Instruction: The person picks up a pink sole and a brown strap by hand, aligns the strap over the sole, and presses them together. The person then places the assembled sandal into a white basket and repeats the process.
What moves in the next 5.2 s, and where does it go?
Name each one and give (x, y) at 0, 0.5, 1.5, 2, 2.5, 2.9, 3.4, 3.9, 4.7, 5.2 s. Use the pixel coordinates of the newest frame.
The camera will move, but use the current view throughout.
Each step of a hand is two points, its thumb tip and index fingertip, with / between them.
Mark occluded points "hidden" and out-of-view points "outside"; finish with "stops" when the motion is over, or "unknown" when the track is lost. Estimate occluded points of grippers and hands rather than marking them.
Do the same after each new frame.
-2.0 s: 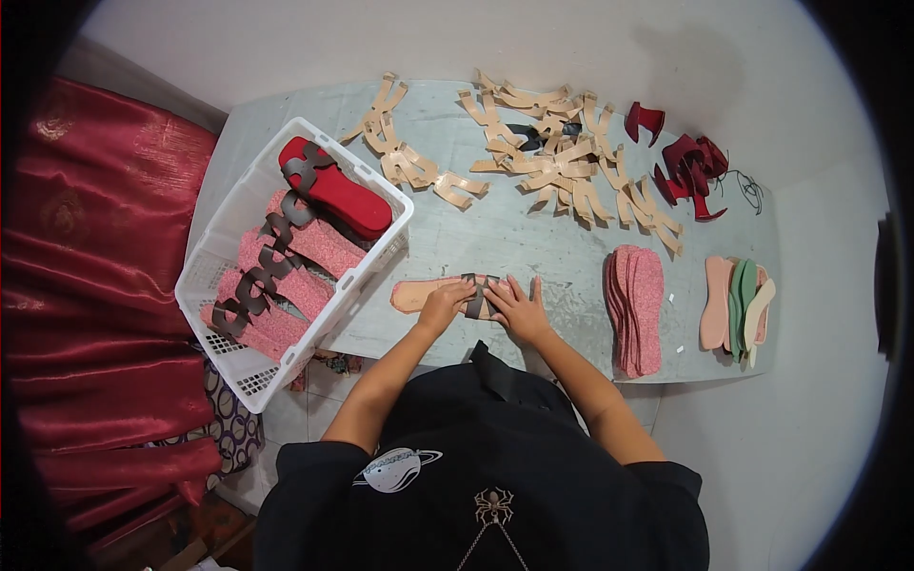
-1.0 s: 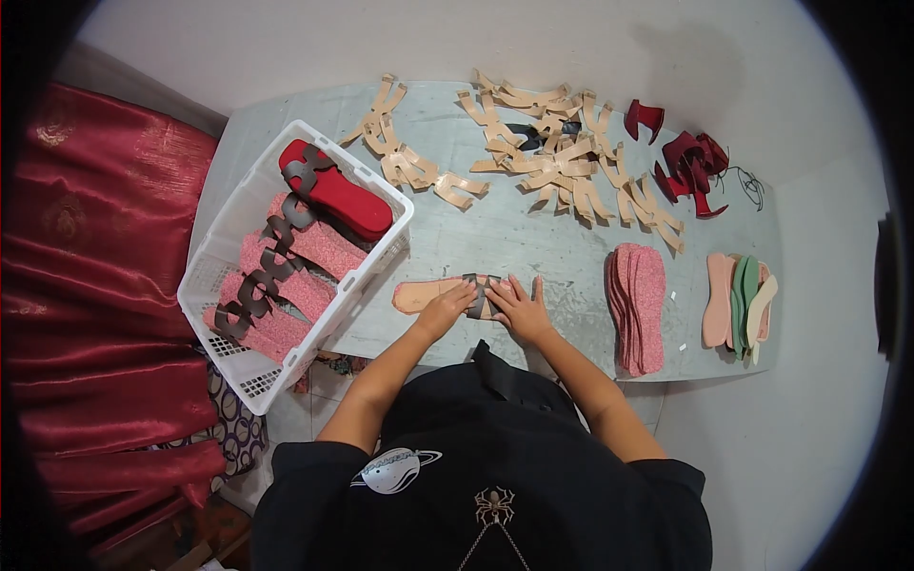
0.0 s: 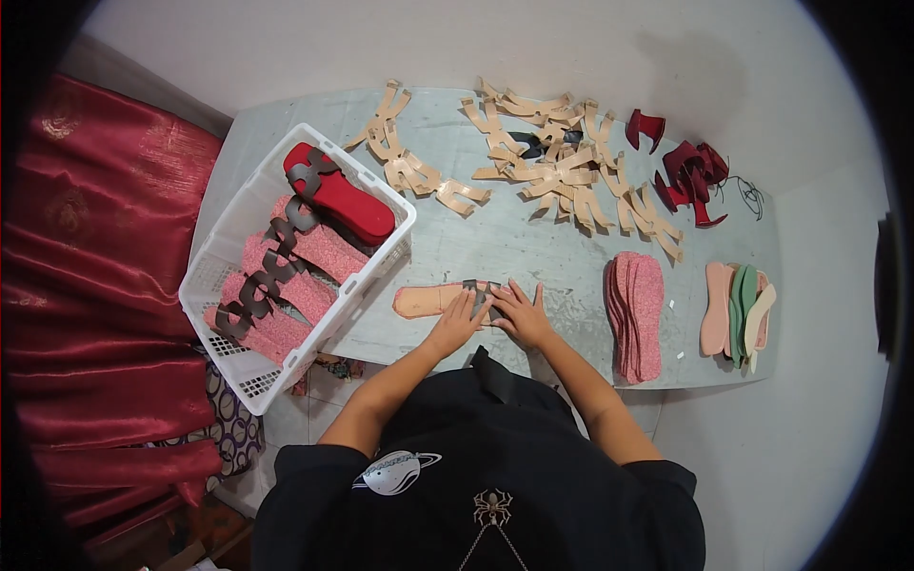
pink sandal with brown strap: (456, 301) (455, 300) (455, 299) (455, 295) (456, 299) (453, 301) (442, 309) (390, 327) (344, 353) (330, 353)
left hand: (481, 328)/(487, 298) (476, 324)/(496, 307) (484, 313)/(501, 295) (484, 307)/(498, 290) (488, 310)/(499, 291) (473, 305)/(486, 291) (447, 306)/(447, 283) (398, 314)/(390, 287) (351, 332)/(340, 313) (335, 333)/(315, 319)
right hand: (495, 325)/(491, 297) (494, 325)/(490, 297) (507, 306)/(502, 287) (513, 304)/(506, 287) (515, 303)/(498, 285) (500, 305)/(501, 294) (470, 304)/(464, 283) (412, 306)/(400, 285) (355, 317)/(339, 298) (336, 323)/(317, 297)

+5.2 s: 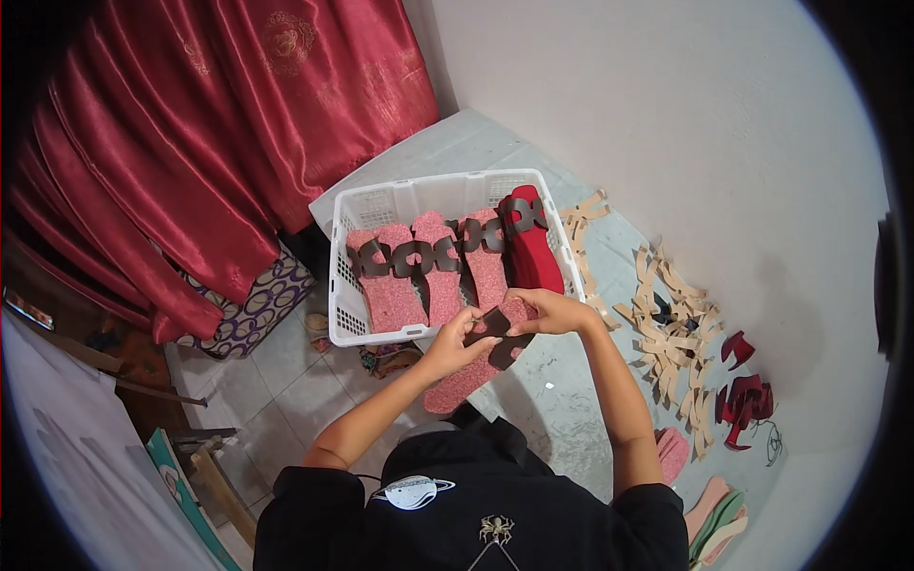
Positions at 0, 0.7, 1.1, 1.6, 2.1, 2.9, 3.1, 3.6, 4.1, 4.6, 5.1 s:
pink sandal with brown strap: (480, 353) (463, 274) (472, 241) (483, 258) (485, 261) (488, 262) stops
left hand: (494, 342)/(489, 321) (462, 250)/(447, 237) (467, 213)/(451, 207) (481, 236)/(466, 232) (480, 241)/(465, 237) (485, 240)/(475, 240) (482, 241)/(474, 239) (479, 247)/(476, 240) (481, 248)/(473, 250) (479, 244)/(487, 250) (491, 245)/(480, 247)
right hand: (512, 338)/(505, 308) (516, 276)/(510, 256) (527, 284)/(526, 272) (517, 295)/(523, 272) unknown

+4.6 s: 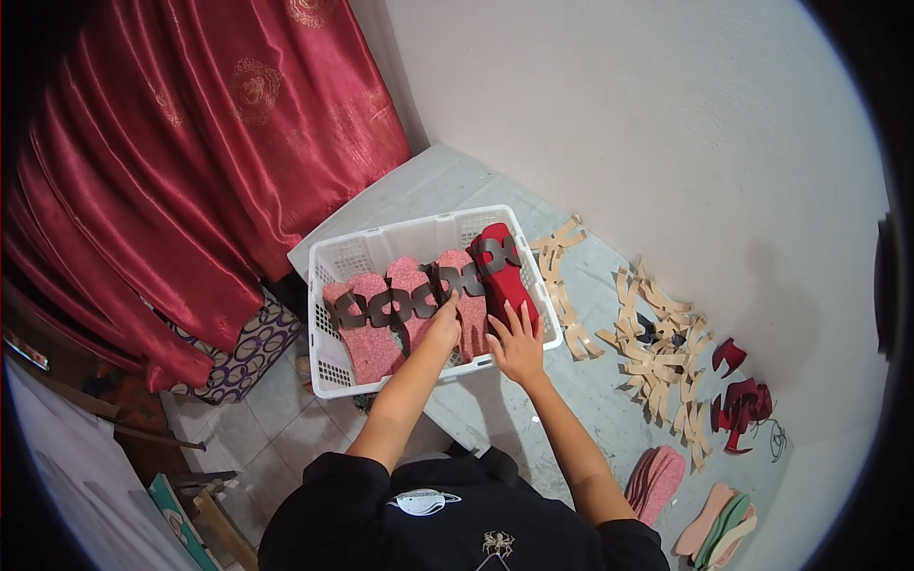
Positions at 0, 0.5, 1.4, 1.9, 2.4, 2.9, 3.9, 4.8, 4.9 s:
pink patterned sole: (664, 482) (664, 482) (675, 503) (668, 504) (667, 472) (631, 413) (627, 348) (649, 333) (649, 328)
left hand: (454, 286)/(463, 290) (463, 290)/(453, 291) (611, 487)/(625, 473) (610, 493)/(625, 476) (614, 470)/(619, 456) (599, 429)/(599, 427) (604, 350)/(605, 354) (621, 341)/(622, 345) (619, 336)/(621, 340)

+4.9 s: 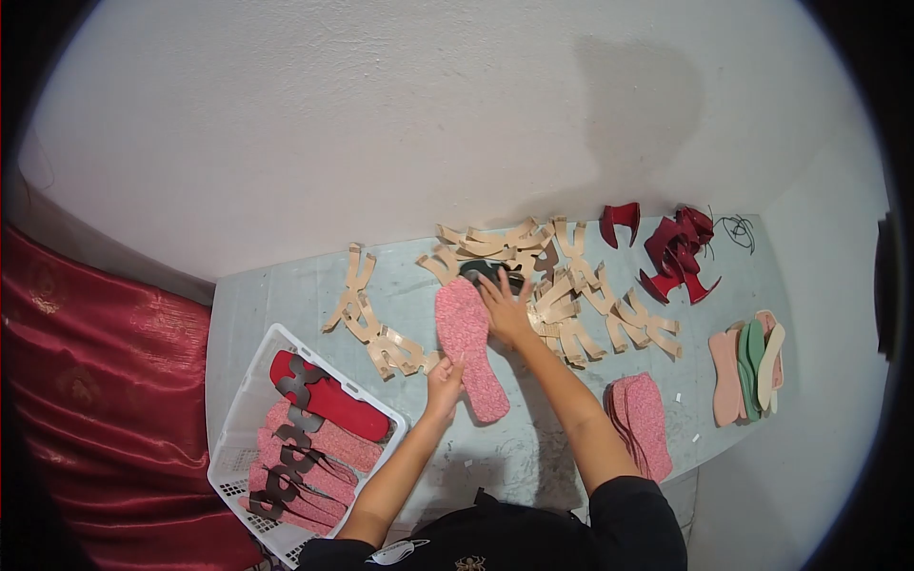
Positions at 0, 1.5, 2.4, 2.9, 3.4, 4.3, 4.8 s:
pink patterned sole: (470, 348) (477, 357) (474, 426) (462, 471) (466, 500) (449, 511) (452, 495)
brown H-shaped strap: (547, 257) (549, 263) (559, 306) (507, 384) (508, 431) (509, 477) (548, 459)
bunch of beige straps: (553, 311) (543, 348) stops
left hand: (461, 357)/(469, 354) (468, 362)/(476, 360) (460, 418)/(476, 411) (464, 482)/(470, 451) (457, 510)/(466, 475) (433, 522)/(447, 492) (442, 506)/(452, 474)
right hand: (479, 308)/(483, 288) (550, 287)/(561, 278) (598, 313)/(586, 313) (537, 441)/(530, 426) (539, 491)/(539, 478) (533, 500)/(525, 488) (597, 532)/(592, 522)

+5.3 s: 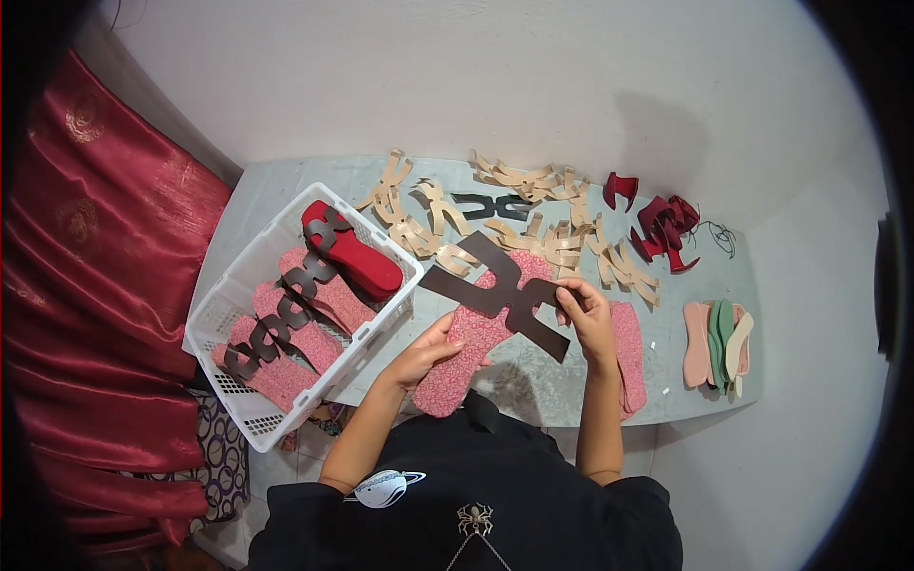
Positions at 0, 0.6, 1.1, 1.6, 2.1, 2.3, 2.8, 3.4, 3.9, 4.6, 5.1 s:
pink patterned sole: (476, 334) (480, 341) (481, 348) (480, 351) (479, 353) (478, 353) (478, 353) (478, 353) (468, 309) (448, 358) (448, 359)
brown H-shaped strap: (511, 297) (518, 306) (509, 317) (502, 321) (500, 323) (499, 323) (497, 323) (498, 324) (469, 304) (472, 352) (470, 352)
left hand: (464, 342)/(473, 308) (468, 351)/(480, 317) (471, 357)/(482, 320) (476, 347)/(487, 329) (481, 343)/(490, 330) (486, 343)/(487, 322) (490, 340)/(484, 312) (488, 339)/(486, 315) (469, 321)/(472, 300) (464, 366)/(472, 344) (475, 376)/(472, 347)
right hand: (559, 292)/(553, 285) (562, 302)/(560, 292) (553, 306)/(555, 294) (545, 310)/(548, 306) (542, 313)/(546, 307) (542, 313)/(545, 307) (541, 313)/(544, 308) (541, 314)/(545, 308) (538, 326)/(545, 305) (518, 378)/(518, 359) (500, 377)/(508, 363)

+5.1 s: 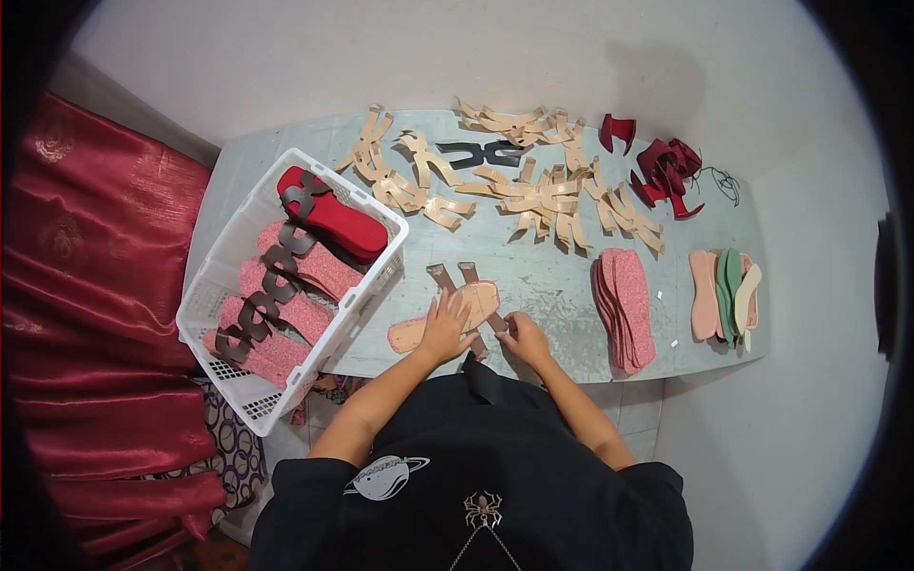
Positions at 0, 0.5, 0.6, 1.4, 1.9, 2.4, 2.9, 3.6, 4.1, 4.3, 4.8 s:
right hand: (500, 335)/(508, 319) (500, 333)/(509, 319) (500, 333)/(509, 318) (499, 342)/(506, 322) (501, 323)/(495, 317) (491, 310)/(490, 305) (491, 309)/(488, 303) (486, 308)/(503, 282) (487, 310)/(514, 286) (490, 313)/(519, 282) (488, 313)/(532, 276)

